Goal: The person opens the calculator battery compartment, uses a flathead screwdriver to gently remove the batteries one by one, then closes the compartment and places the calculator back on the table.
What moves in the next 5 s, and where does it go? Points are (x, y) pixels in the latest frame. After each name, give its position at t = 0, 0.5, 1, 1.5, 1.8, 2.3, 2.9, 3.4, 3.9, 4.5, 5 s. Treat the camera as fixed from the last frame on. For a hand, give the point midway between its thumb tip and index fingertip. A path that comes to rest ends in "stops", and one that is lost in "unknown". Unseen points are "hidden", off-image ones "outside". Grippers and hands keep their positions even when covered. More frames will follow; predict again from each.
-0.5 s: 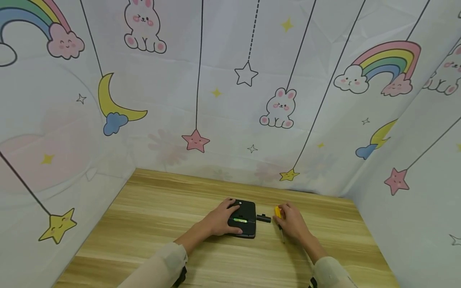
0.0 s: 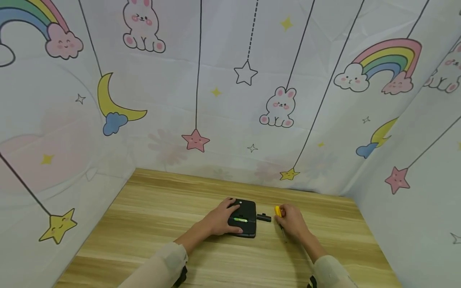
yellow-handled screwdriver: (279, 214) (281, 216) (279, 216) (277, 214) (276, 210) (274, 207) (272, 205) (269, 205) (267, 206) (259, 207) (255, 206)
right hand: (272, 212) (275, 210) (273, 207) (271, 204) (270, 200) (268, 196) (265, 195) (262, 195) (258, 195) (253, 196) (250, 197)

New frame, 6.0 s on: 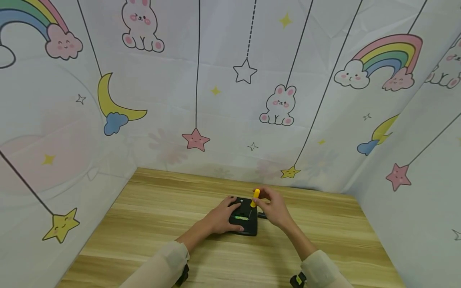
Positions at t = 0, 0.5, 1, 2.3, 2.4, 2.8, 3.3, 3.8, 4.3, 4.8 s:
yellow-handled screwdriver: (254, 204) (254, 204) (255, 205) (266, 204) (265, 204) (256, 205) (263, 203) (266, 205) stops
right hand: (248, 194) (248, 197) (249, 199) (260, 201) (259, 201) (249, 202) (256, 200) (262, 201) (260, 199) (262, 194)

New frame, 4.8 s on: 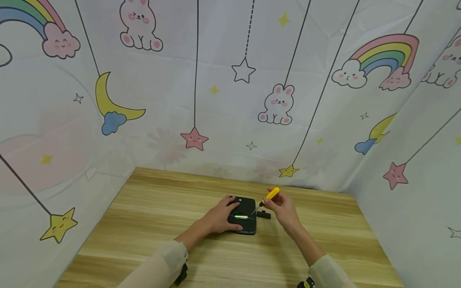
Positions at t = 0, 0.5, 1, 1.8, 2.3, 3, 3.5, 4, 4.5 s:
yellow-handled screwdriver: (266, 200) (267, 198) (268, 198) (274, 196) (277, 197) (281, 200) (281, 203) (281, 206) (282, 208)
right hand: (261, 193) (262, 191) (266, 191) (270, 190) (272, 190) (275, 192) (275, 194) (275, 198) (275, 201)

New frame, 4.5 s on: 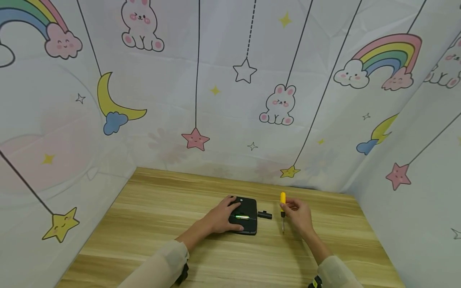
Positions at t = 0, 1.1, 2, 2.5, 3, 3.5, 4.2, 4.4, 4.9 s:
yellow-handled screwdriver: (283, 209) (283, 216) (282, 219) (280, 219) (282, 221) (283, 227) stops
right hand: (277, 201) (278, 210) (277, 214) (276, 214) (277, 214) (278, 213) (269, 210) (266, 210) (258, 209)

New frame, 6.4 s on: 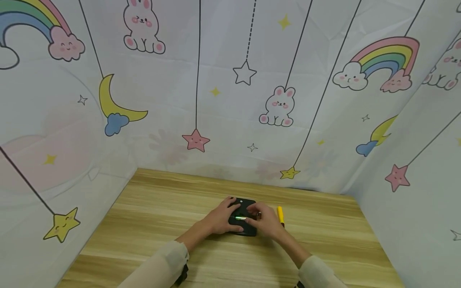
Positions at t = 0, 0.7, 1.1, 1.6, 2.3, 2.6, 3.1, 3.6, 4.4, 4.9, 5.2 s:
green battery: (242, 218) (242, 218) (242, 218) (243, 218) (243, 217) (243, 217) (246, 215) (249, 214) (255, 212) (258, 211) (260, 211)
right hand: (242, 213) (239, 217) (239, 218) (239, 217) (239, 217) (240, 216) (242, 215) (246, 213) (252, 211) (254, 211) (257, 212)

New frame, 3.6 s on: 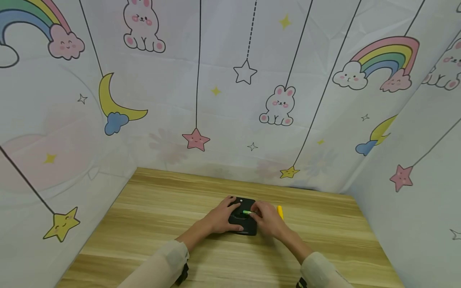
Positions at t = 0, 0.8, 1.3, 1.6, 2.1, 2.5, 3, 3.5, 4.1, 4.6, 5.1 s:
green battery: (249, 213) (255, 211) (258, 211) (260, 210) (263, 213) (264, 215) (266, 218) (266, 221) stops
right hand: (246, 212) (252, 211) (254, 211) (257, 211) (261, 212) (262, 214) (263, 217) (263, 218) stops

